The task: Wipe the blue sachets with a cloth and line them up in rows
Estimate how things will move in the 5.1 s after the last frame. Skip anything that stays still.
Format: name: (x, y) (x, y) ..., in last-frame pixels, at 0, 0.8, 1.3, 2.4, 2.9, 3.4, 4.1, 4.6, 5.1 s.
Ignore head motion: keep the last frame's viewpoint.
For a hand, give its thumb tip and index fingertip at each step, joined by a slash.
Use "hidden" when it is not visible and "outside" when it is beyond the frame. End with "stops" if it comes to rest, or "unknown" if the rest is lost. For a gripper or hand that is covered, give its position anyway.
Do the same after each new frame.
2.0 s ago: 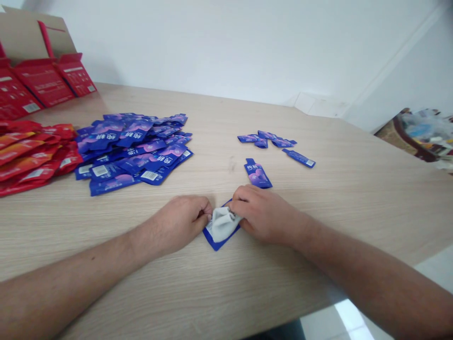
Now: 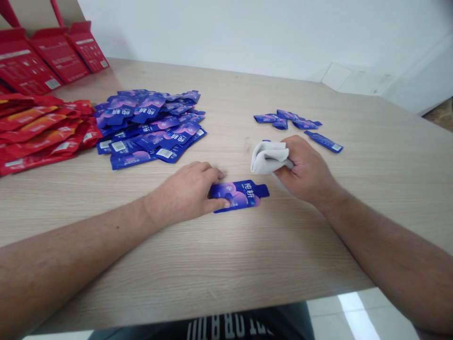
white cloth: (268, 157) (256, 174) (227, 215) (231, 214) (236, 201) (227, 222) (231, 208) (236, 197) (229, 220)
blue sachet: (236, 195) (230, 198) (231, 195) (232, 194) (234, 202) (228, 198) (232, 201) (234, 204) (230, 198)
left hand: (227, 203)/(222, 181) (216, 189)/(211, 194) (219, 192)/(218, 199) stops
right hand: (273, 163)/(272, 161) (270, 177)/(264, 175) (244, 202)/(237, 201) (244, 203)/(239, 202) (250, 198)/(242, 196) (244, 204)/(235, 202) (246, 199)/(238, 197) (248, 195)/(242, 193) (247, 202)/(239, 201)

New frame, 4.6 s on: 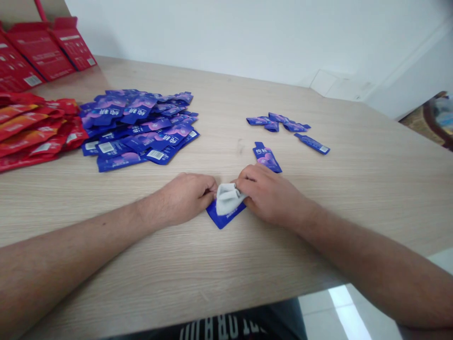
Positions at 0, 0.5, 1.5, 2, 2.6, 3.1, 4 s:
white cloth: (229, 198) (222, 222) (229, 221) (226, 201) (219, 224) (228, 195) (216, 226)
right hand: (241, 196)/(235, 195) (240, 203)/(231, 202) (248, 202)/(236, 201) (238, 200)/(231, 198) (234, 206)/(227, 204) (238, 198)/(232, 195) (232, 206)/(226, 206)

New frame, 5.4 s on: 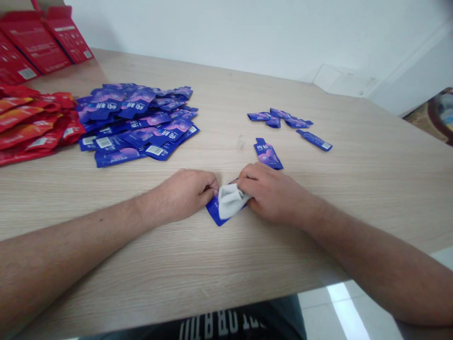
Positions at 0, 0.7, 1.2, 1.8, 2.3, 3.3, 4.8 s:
white cloth: (231, 200) (239, 217) (223, 208) (233, 192) (239, 201) (234, 187) (240, 190)
blue sachet: (226, 202) (227, 198) (226, 192) (228, 202) (227, 195) (229, 199) (126, 108)
left hand: (213, 190)/(213, 196) (214, 190)/(213, 196) (213, 189)/(213, 194) (213, 190)/(213, 195) (214, 190)/(213, 195) (213, 190)/(214, 195) (141, 123)/(140, 128)
right hand: (250, 191)/(241, 190) (254, 205)/(247, 205) (233, 201)/(224, 199) (250, 188)/(240, 186) (251, 200)/(241, 200) (245, 193)/(238, 191) (254, 185)/(246, 187)

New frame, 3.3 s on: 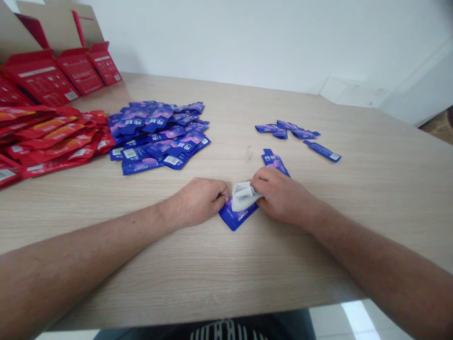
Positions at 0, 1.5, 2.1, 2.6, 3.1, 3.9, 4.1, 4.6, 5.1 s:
white cloth: (244, 195) (249, 199) (291, 159) (268, 203) (266, 196) (264, 197) (244, 213) (247, 213) (248, 214)
blue sachet: (239, 208) (151, 124) hidden hidden hidden hidden hidden hidden hidden
blue sachet: (275, 164) (275, 164) (275, 166) (255, 206) (250, 213) (237, 215) (236, 217) (240, 217) (243, 219)
left hand: (224, 198)/(225, 203) (162, 136)/(161, 141) (201, 163)/(204, 160) (221, 197)/(232, 188) (238, 225)/(238, 199) (221, 203)/(214, 208) (225, 203)/(216, 208) (223, 209)/(222, 215) (229, 207)/(230, 213)
right hand: (254, 202)/(247, 200) (263, 194)/(255, 196) (286, 160)/(285, 155) (276, 206)/(258, 203) (274, 200)/(259, 195) (276, 202)/(270, 199) (262, 211)/(257, 207) (266, 210)/(260, 208) (259, 212)/(256, 211)

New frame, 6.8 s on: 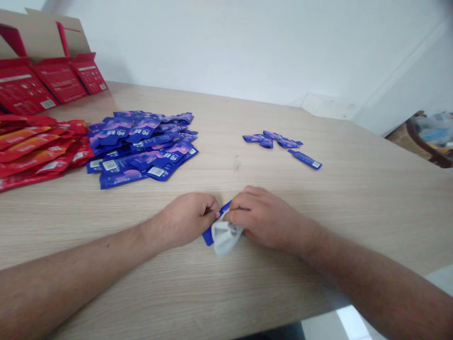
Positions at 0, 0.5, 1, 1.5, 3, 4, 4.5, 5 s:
white cloth: (226, 236) (230, 218) (225, 236) (230, 216) (225, 238) (224, 240) (231, 213) (229, 223)
right hand: (238, 220)/(230, 219) (240, 216)/(234, 213) (238, 222)/(232, 218) (240, 217)/(236, 213) (238, 224)/(231, 219) (237, 226)/(230, 221) (240, 215)/(236, 211) (243, 212)/(234, 210)

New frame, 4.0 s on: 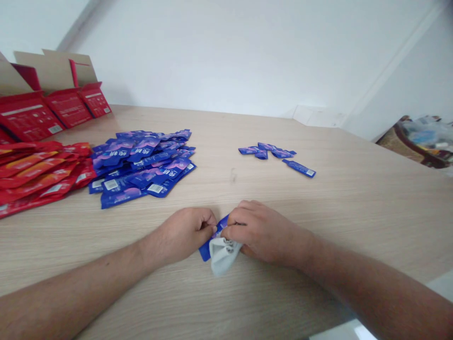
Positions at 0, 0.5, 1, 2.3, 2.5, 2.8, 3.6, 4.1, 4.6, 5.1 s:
white cloth: (223, 255) (229, 226) (227, 237) (235, 213) (228, 227) (222, 264) (229, 214) (249, 185) (249, 184) (242, 196)
blue sachet: (219, 235) (223, 239) (223, 239) (227, 232) (224, 233) (222, 228) (224, 228) (215, 200) (225, 218) (227, 220)
left hand: (212, 228)/(213, 236) (209, 229)/(212, 235) (212, 227)/(214, 233) (213, 227)/(214, 232) (212, 227)/(214, 232) (211, 227)/(214, 231) (212, 224)/(213, 229) (200, 197)/(199, 202) (216, 226)/(211, 213) (213, 223)/(208, 217)
right hand: (235, 240)/(228, 235) (238, 228)/(234, 224) (241, 225)/(233, 223) (246, 216)/(240, 215) (244, 221)/(235, 220) (238, 238)/(229, 240) (239, 220)/(233, 217) (252, 190)/(248, 185) (250, 191)/(247, 185) (245, 201)/(241, 195)

